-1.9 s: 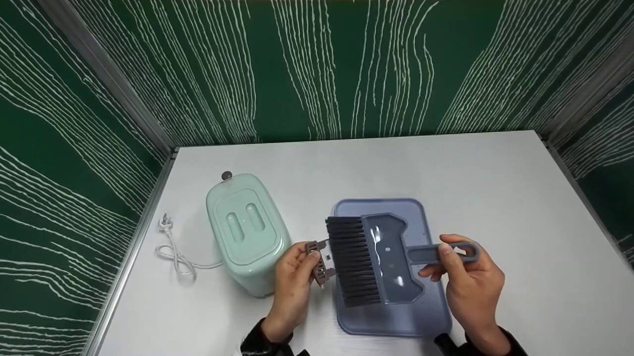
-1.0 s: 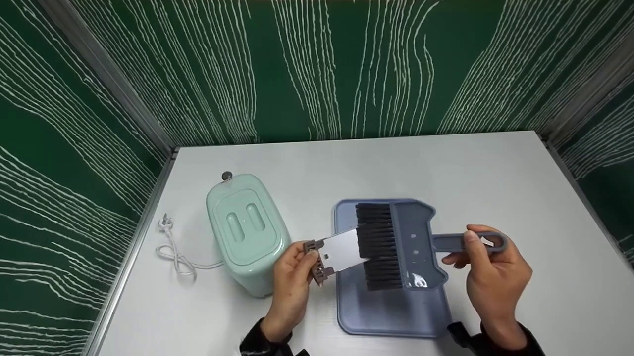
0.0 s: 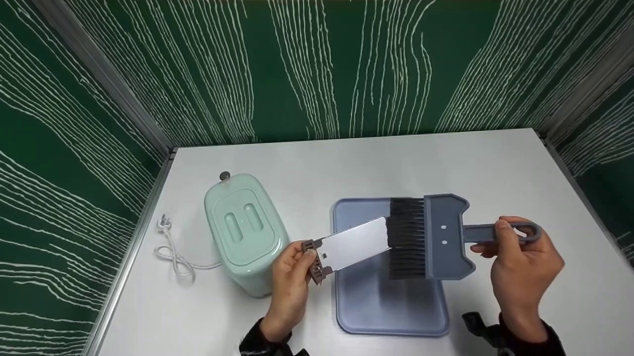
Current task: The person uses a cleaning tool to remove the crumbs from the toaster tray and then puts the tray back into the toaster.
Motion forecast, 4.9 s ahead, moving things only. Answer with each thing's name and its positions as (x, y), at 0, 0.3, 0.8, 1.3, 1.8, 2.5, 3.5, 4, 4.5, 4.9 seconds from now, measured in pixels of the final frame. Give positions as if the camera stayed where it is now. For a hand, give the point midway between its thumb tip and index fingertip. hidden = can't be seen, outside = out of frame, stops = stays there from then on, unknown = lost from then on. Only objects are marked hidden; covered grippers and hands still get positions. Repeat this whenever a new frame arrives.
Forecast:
gray-blue hand brush with black bristles: (448, 236) (450, 239) (448, 245) (448, 249) (449, 253) (459, 233) (493, 213) (503, 225) (504, 236) (502, 242)
right hand: (513, 220) (515, 220) (512, 223) (509, 224) (507, 227) (524, 228) (526, 240) (527, 251) (524, 262) (527, 277)

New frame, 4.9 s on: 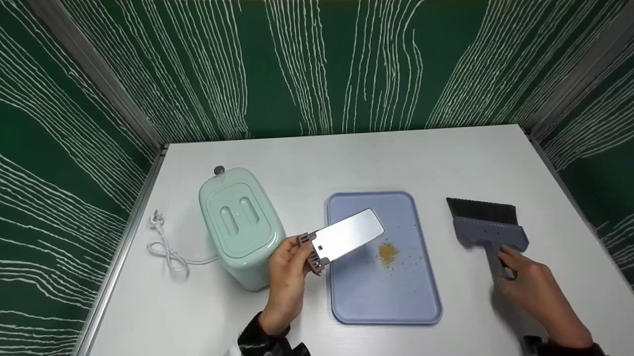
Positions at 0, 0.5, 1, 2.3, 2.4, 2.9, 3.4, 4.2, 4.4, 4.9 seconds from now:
metal crumb tray with gray handle: (342, 238) (342, 239) (343, 239) (339, 226) (339, 228) (347, 229) (351, 231) (342, 242) (339, 248) (328, 268)
left hand: (324, 240) (324, 240) (327, 245) (347, 267) (349, 268) (358, 271) (314, 247) (244, 231) (239, 233) (238, 235)
right hand: (514, 265) (515, 272) (504, 268) (382, 263) (377, 263) (374, 266) (380, 268) (374, 278) (372, 282) (362, 298)

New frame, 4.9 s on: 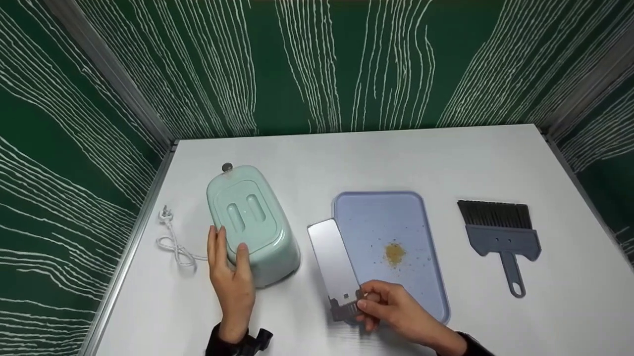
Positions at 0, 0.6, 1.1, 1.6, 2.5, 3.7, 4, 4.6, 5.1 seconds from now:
metal crumb tray with gray handle: (334, 268) (329, 280) (321, 303) (313, 315) (298, 314) (290, 306) (287, 303) (285, 299) (285, 295)
right hand: (368, 299) (363, 313) (356, 334) (352, 345) (337, 343) (320, 327) (317, 321) (313, 309) (311, 303)

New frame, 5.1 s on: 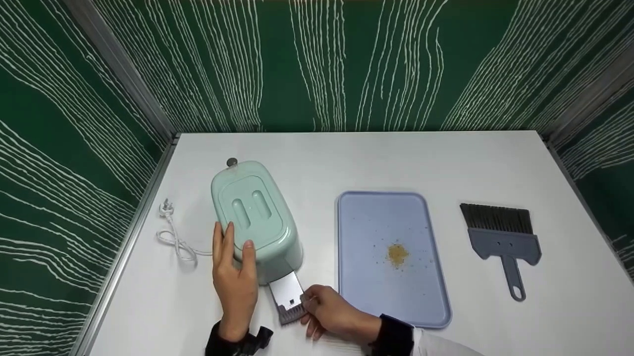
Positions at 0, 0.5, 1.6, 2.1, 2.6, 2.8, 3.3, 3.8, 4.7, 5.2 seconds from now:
metal crumb tray with gray handle: (287, 293) (286, 291) (284, 286) (284, 285) (283, 284) stops
right hand: (314, 302) (311, 297) (308, 283) (307, 278) stops

